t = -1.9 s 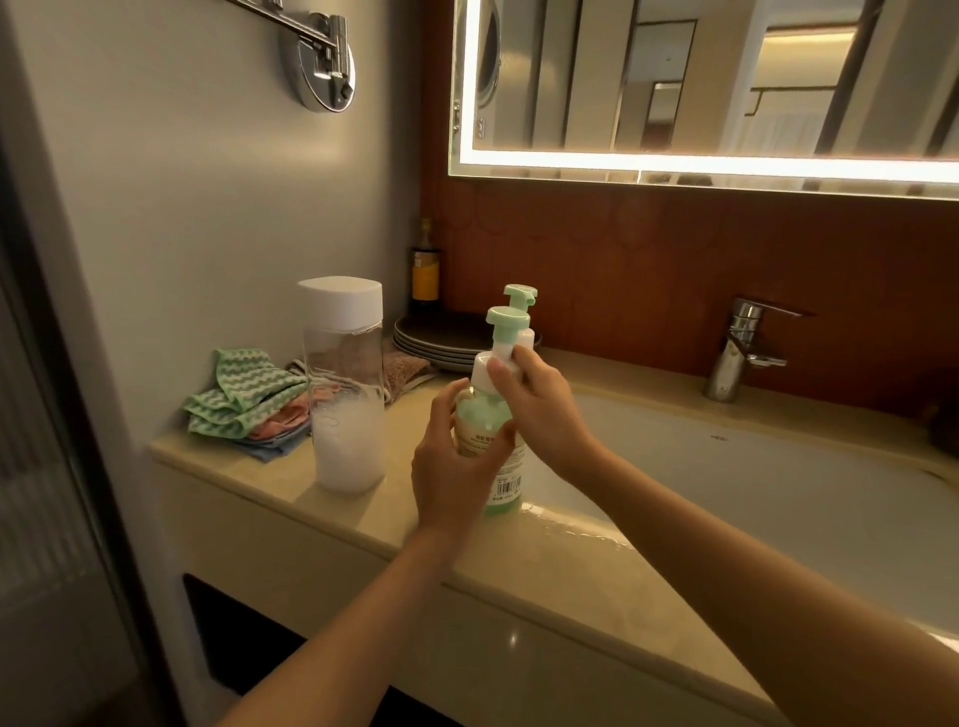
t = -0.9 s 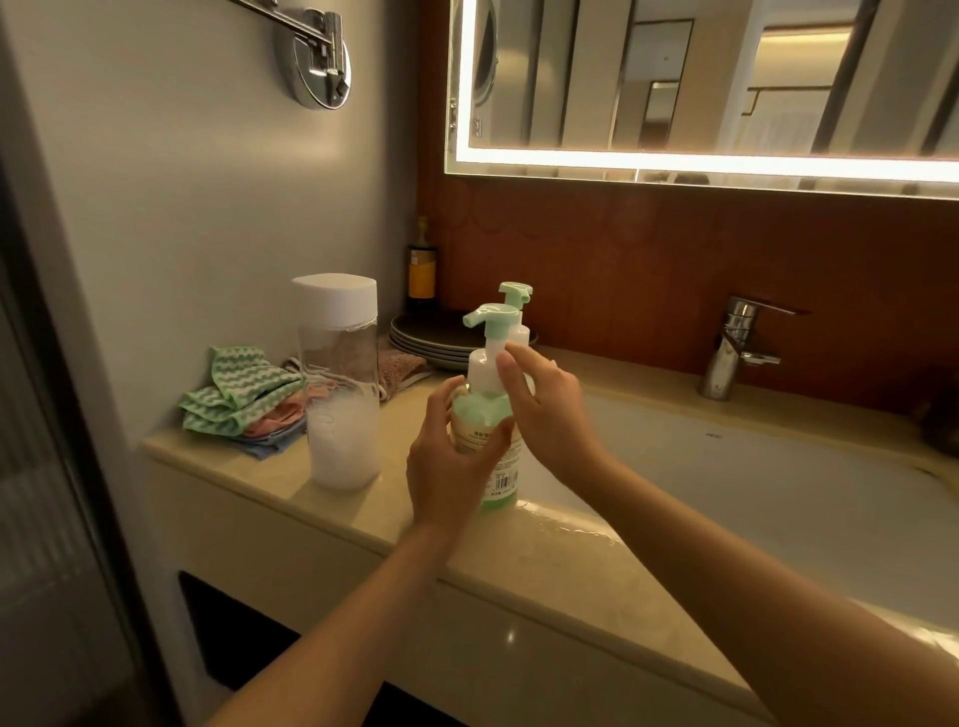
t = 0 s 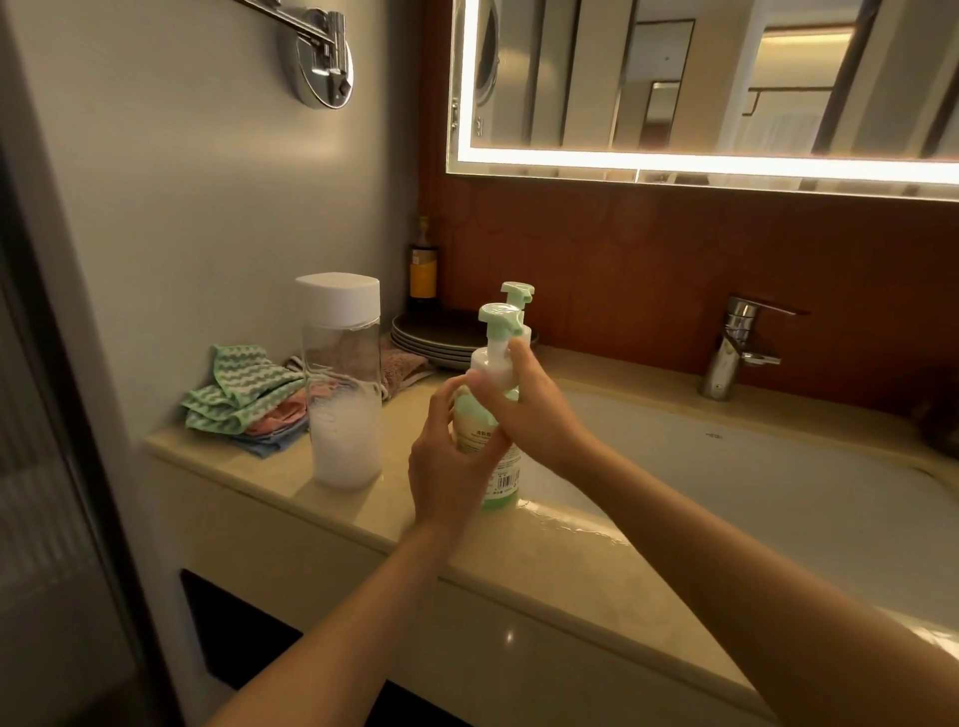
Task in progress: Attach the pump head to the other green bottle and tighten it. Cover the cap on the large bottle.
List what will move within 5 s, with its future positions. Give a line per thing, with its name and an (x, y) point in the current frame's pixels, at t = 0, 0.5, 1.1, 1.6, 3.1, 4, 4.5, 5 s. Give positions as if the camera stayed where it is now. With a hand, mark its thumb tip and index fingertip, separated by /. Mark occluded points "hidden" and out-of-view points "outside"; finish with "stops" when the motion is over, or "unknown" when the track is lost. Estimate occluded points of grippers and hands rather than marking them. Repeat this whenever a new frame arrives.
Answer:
green soap bottle: (487, 444) (488, 442) (487, 442) (487, 442) (490, 442) (451, 404) (441, 420) (441, 420)
green pump head: (498, 339) (497, 339) (500, 342) (497, 342) (497, 343) (451, 330) (462, 336) hidden
left hand: (515, 421)/(469, 375) (517, 420)/(467, 375) (519, 416)/(467, 375) (520, 418)/(465, 375) (520, 413)/(463, 375) (472, 398)/(411, 359) (641, 405)/(618, 363) outside
right hand: (466, 369)/(481, 349) (473, 353)/(488, 339) (489, 351)/(486, 361) (495, 347)/(484, 366) (523, 355)/(510, 344) (514, 400)/(518, 378) (629, 421)/(636, 407) outside

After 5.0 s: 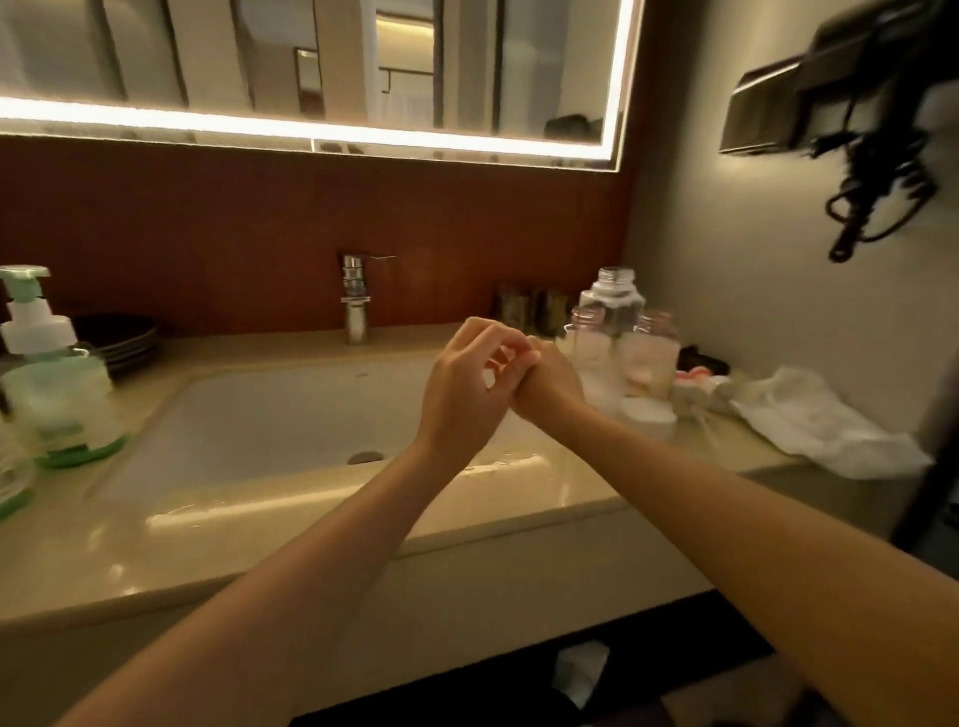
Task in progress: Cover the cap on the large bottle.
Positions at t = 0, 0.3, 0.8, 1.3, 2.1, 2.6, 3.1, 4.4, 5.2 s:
white bottle cap: (647, 415) (645, 411) (643, 405) (668, 289) (612, 267) (609, 270) (606, 271) (607, 276) (598, 279)
left hand: (531, 349)/(527, 344) (672, 378)/(670, 371) (609, 374)/(578, 351) (622, 354)/(566, 300) (634, 351)/(574, 308) stops
right hand: (493, 356)/(491, 358) (630, 367)/(628, 369) (612, 410)/(635, 386) (643, 286)/(673, 263) (592, 265)/(602, 244) (591, 263)/(592, 236) (584, 280)/(599, 249) (585, 278)/(600, 245) (572, 264)/(608, 258)

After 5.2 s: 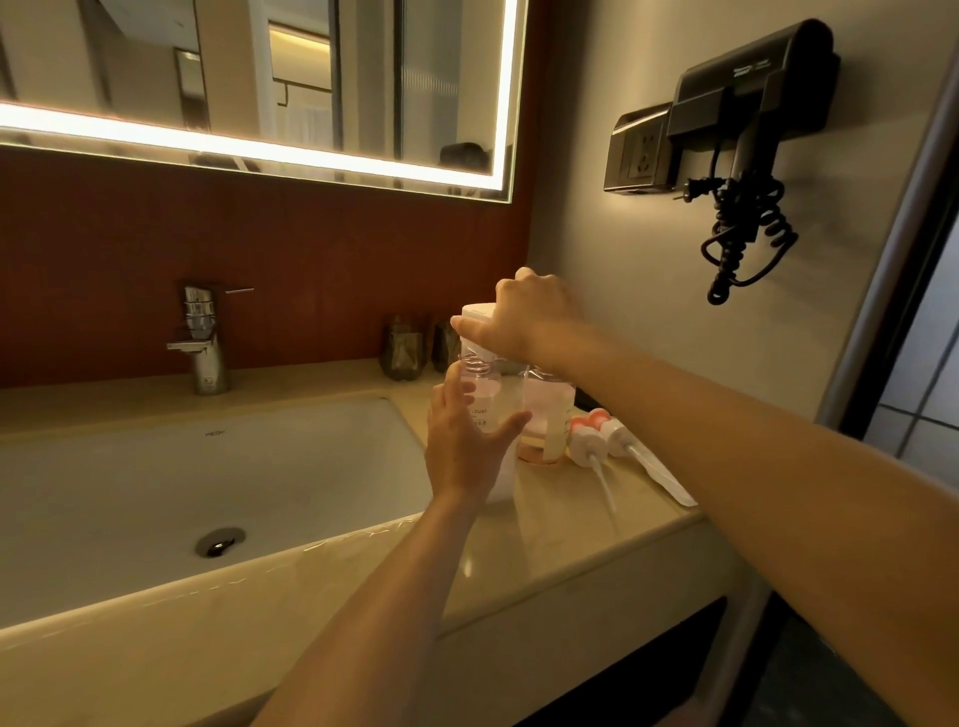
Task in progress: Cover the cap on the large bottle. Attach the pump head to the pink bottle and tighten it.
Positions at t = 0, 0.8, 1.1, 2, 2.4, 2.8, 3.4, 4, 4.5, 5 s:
large clear bottle: (493, 414) (489, 395) (474, 387) stops
pink soap bottle: (545, 415) (545, 415) (545, 415) (524, 442) (523, 440) (523, 443) (523, 442) (520, 443) stops
pink pump head: (586, 444) (586, 444) (586, 444) (579, 447) (570, 419) (574, 317) (561, 328) (528, 367) stops
left hand: (531, 402)/(461, 355) (520, 388)/(470, 343) (528, 395)/(446, 360) (552, 458)/(492, 406) stops
right hand: (455, 308)/(498, 299) (588, 383)/(592, 396) (585, 342)/(563, 359) (568, 420)/(593, 419) (547, 423)/(570, 417) (567, 302)/(585, 305) (542, 342)/(575, 314) (510, 389)/(539, 360) (522, 385)/(544, 355) (520, 369)/(535, 354)

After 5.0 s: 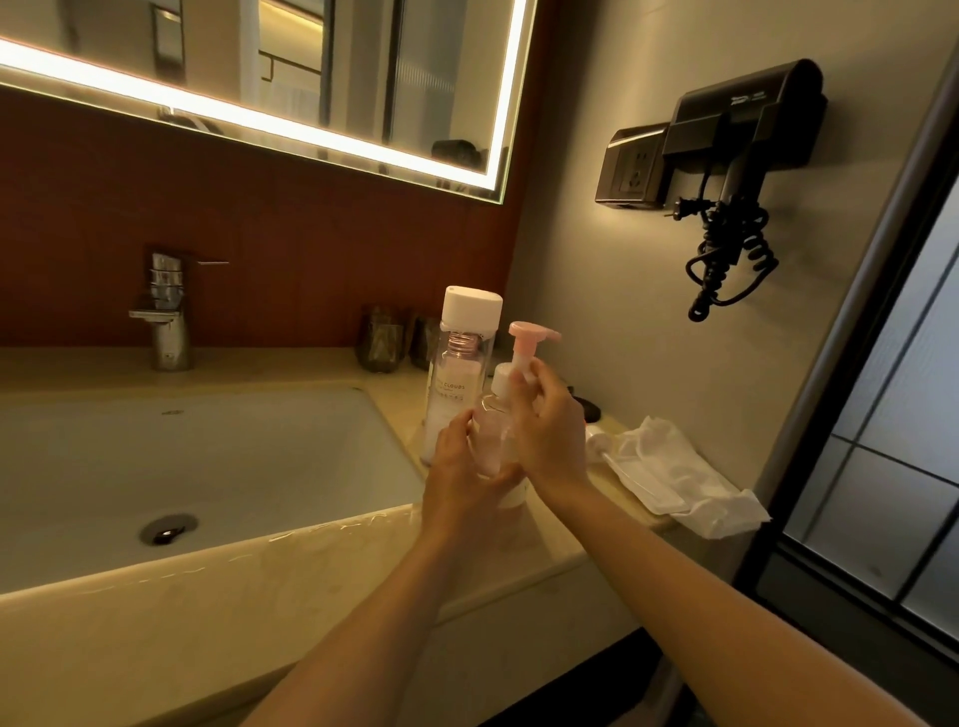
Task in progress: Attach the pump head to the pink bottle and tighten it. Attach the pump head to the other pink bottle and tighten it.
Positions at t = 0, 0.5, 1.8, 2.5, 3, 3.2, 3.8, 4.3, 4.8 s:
pink soap bottle: (496, 442) (498, 442) (502, 444) (502, 445) (503, 444) (501, 442) (527, 449) (566, 436) (566, 436)
pink pump head: (518, 363) (516, 362) (520, 363) (520, 365) (522, 365) (520, 362) (537, 365) (567, 358) (567, 358)
pink pump head: (595, 441) (595, 441) (595, 441) (595, 441) (595, 441) (595, 441) (595, 441) (595, 441) (588, 420)
left hand: (534, 453)/(479, 403) (533, 454)/(478, 403) (537, 458)/(479, 404) (538, 459)/(483, 406) (537, 457)/(482, 406) (535, 457)/(478, 403) (515, 431)/(449, 394) (486, 417)/(452, 388) (458, 387)/(412, 355)
right hand: (509, 367)/(523, 354) (512, 371)/(520, 355) (482, 367)/(527, 339) (497, 379)/(523, 357) (498, 378)/(526, 355) (485, 374)/(530, 352) (496, 376)/(538, 361) (589, 395)/(604, 399) (571, 419)/(595, 417)

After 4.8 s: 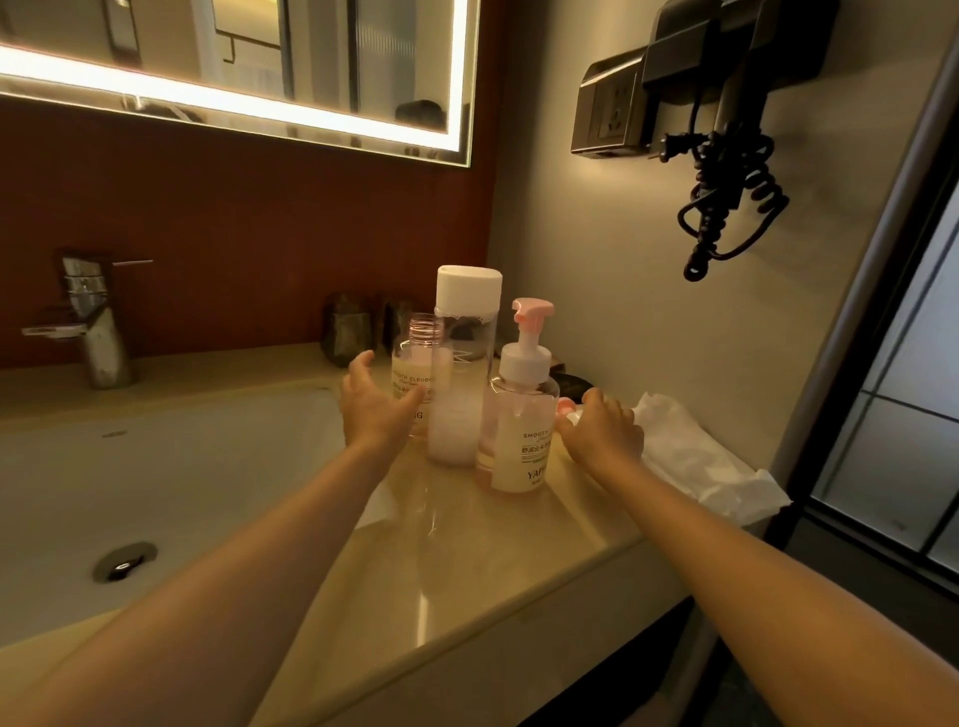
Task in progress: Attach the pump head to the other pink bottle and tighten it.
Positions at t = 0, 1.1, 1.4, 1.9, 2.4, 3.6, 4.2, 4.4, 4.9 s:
pink soap bottle: (417, 375) (437, 456) (454, 480) stops
pink pump head: (569, 411) (610, 411) (612, 276) (440, 302) (384, 363) (396, 402) stops
left hand: (425, 380)/(371, 348) (463, 480)/(415, 406) (484, 503)/(429, 426) (489, 502)/(427, 425) (489, 492)/(423, 418) (481, 498)/(421, 418) (480, 498)/(420, 419) (482, 494)/(422, 419) (482, 490)/(422, 416)
right hand: (558, 405)/(586, 399) (616, 364)/(599, 408) (629, 249)/(597, 283) (502, 297)/(541, 258) (442, 356)/(462, 328) (434, 385)/(455, 354) (436, 382)/(450, 360) (427, 383)/(474, 361) (440, 382)/(471, 366)

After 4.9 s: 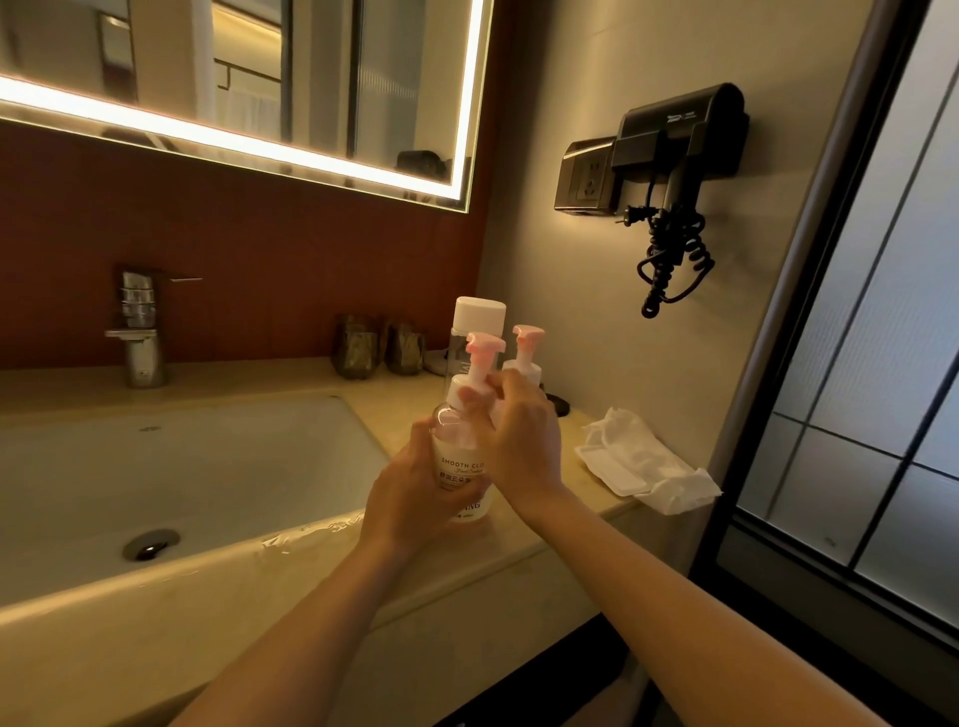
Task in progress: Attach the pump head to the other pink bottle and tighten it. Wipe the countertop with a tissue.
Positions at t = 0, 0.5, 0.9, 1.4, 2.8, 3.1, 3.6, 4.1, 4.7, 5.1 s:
large clear bottle: (462, 361) (462, 361) (462, 361) (462, 361) (462, 361) (462, 361) (462, 361) (383, 402) (339, 411) (417, 373)
white bottle cap: (478, 316) (478, 316) (478, 316) (478, 316) (478, 316) (478, 316) (478, 316) (349, 388) (300, 430) (379, 347)
pink soap bottle: (462, 462) (463, 460) (463, 458) (463, 458) (537, 456) (535, 440) (531, 417) stops
pink pump head: (477, 373) (478, 374) (476, 375) (476, 376) (549, 380) (547, 370) (540, 354) stops
white tissues: (644, 460) (644, 460) (644, 460) (644, 460) (634, 453) (635, 456) (656, 453) (644, 461) (619, 450) (612, 444)
left hand: (487, 470)/(440, 413) (485, 475)/(439, 415) (487, 473)/(440, 411) (488, 472)/(440, 409) (577, 474)/(523, 405) (568, 451)/(512, 388) (538, 411)/(494, 377) (453, 405)/(410, 385) (375, 396)/(354, 379) (436, 381)/(432, 355)
right hand: (463, 382)/(483, 374) (433, 384)/(484, 373) (447, 394)/(477, 373) (443, 392)/(477, 367) (611, 447)/(628, 443) (624, 435)/(627, 448) (588, 441)/(585, 450) (547, 470)/(554, 461) (525, 461)/(531, 466) (504, 413)/(498, 423)

